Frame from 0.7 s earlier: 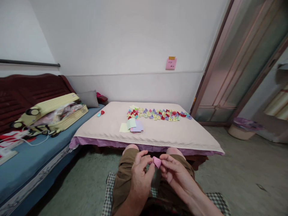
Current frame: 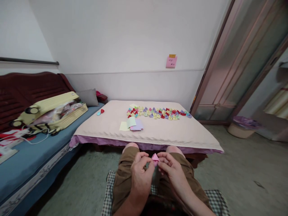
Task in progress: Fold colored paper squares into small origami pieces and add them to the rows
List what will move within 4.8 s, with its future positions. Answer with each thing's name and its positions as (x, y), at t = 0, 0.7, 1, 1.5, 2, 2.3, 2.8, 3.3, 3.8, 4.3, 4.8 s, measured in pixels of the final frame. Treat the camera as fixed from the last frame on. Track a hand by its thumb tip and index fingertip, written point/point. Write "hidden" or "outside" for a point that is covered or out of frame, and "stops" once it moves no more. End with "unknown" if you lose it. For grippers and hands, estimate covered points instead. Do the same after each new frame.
pink origami piece: (155, 159) (157, 159) (157, 159) (157, 163) (157, 166) (158, 169) (156, 169) (156, 168) (157, 169) (158, 171) (158, 173)
left hand: (151, 161)/(155, 165) (155, 164)/(161, 165) (156, 164)/(161, 164) (150, 159)/(148, 154) (153, 165)/(151, 157) (154, 168)/(152, 159) (152, 167)/(151, 159) (152, 168)/(151, 158) (153, 168)/(152, 158) (154, 168)/(154, 158) (155, 170)/(155, 160)
right hand: (157, 161)/(158, 156) (159, 163)/(159, 155) (159, 164)/(159, 155) (159, 164)/(160, 156) (159, 166)/(158, 158) (159, 167)/(159, 159) (159, 172)/(157, 161) (158, 168)/(158, 159) stops

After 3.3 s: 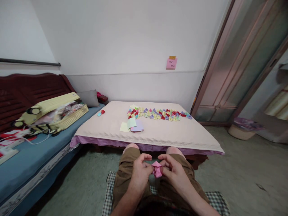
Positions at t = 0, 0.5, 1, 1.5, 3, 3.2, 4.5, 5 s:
pink origami piece: (157, 169) (157, 170) (158, 172) (158, 174) (158, 135) (163, 124) (160, 121) (160, 121)
left hand: (152, 168)/(152, 159) (153, 169)/(153, 159) (155, 169)/(155, 159) (155, 171)/(155, 161) (137, 148)/(136, 144) (138, 147)/(138, 145) (136, 147)/(135, 146) (132, 149)/(131, 145)
right hand: (159, 169)/(158, 160) (158, 169)/(159, 160) (157, 169)/(157, 161) (157, 169)/(157, 161) (161, 133)/(161, 136) (164, 124)/(164, 125) (170, 147)/(171, 152) (174, 148)/(172, 147)

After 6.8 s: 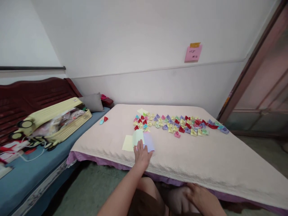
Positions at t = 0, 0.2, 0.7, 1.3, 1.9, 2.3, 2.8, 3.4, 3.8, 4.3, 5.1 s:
light green paper sheet: (138, 137) (137, 138) (143, 161) outside outside outside outside outside outside outside outside
left hand: (151, 152)/(148, 147) (148, 148)/(144, 143) (130, 179)/(139, 170) unknown
right hand: (189, 193)/(187, 192) (191, 192)/(187, 191) (180, 198)/(174, 191) unknown

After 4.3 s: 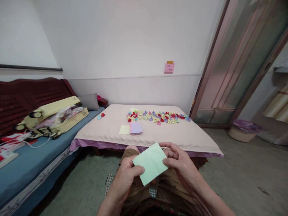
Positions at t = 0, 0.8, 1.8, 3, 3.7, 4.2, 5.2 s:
light green paper sheet: (151, 163) (150, 155) (153, 154) (146, 150) (154, 159) (152, 152) (154, 153)
left hand: (145, 168)/(147, 166) (149, 160)/(151, 168) (150, 161)/(155, 176) (140, 154)/(140, 154) (141, 165)/(145, 161) (144, 163)/(138, 152) (148, 165)/(138, 152)
right hand: (164, 160)/(160, 146) (164, 168)/(158, 159) (159, 159)/(168, 162) (160, 158)/(163, 143) (162, 170)/(156, 167) (157, 161)/(159, 166) (156, 158)/(161, 144)

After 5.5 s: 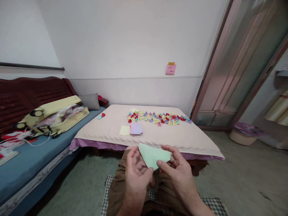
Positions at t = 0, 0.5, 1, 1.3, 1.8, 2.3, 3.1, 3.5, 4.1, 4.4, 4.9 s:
light green paper sheet: (153, 156) (152, 160) (153, 161) (153, 161) (152, 161) (153, 166) (155, 164) (154, 163) (154, 160) (152, 164) (153, 166)
left hand: (153, 166)/(137, 148) (155, 168)/(156, 166) (155, 168)/(156, 168) (155, 171)/(156, 168) (154, 170)/(156, 167) (149, 163)/(145, 156) (142, 165)/(146, 168) (146, 165)/(142, 168) (146, 164)/(148, 162) (149, 166)/(152, 164) (146, 160)/(145, 163)
right hand: (158, 160)/(162, 148) (159, 162)/(159, 154) (160, 164)/(158, 152) (160, 165)/(155, 154) (159, 167)/(159, 164) (157, 164)/(158, 163) (165, 166)/(164, 170) (165, 163)/(162, 166) (164, 160)/(161, 161) (163, 162)/(161, 165) (164, 159)/(167, 165)

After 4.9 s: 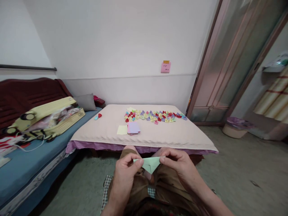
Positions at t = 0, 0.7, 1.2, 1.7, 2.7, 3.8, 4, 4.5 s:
light green paper sheet: (150, 164) (149, 171) (152, 168) (150, 167) (147, 169) (146, 171) (147, 172) (159, 179)
left hand: (143, 159)/(142, 162) (148, 163)/(146, 165) (154, 166)/(147, 156) (149, 165)/(143, 152) (141, 160)/(139, 157) (146, 161)/(141, 157) (147, 162)/(140, 155) (142, 164)/(148, 161)
right hand: (161, 157)/(163, 162) (153, 167)/(153, 168) (152, 162)/(154, 169) (155, 161)/(153, 160) (149, 166)/(152, 174) (147, 168)/(149, 176) (150, 167)/(150, 173) (155, 170)/(156, 173)

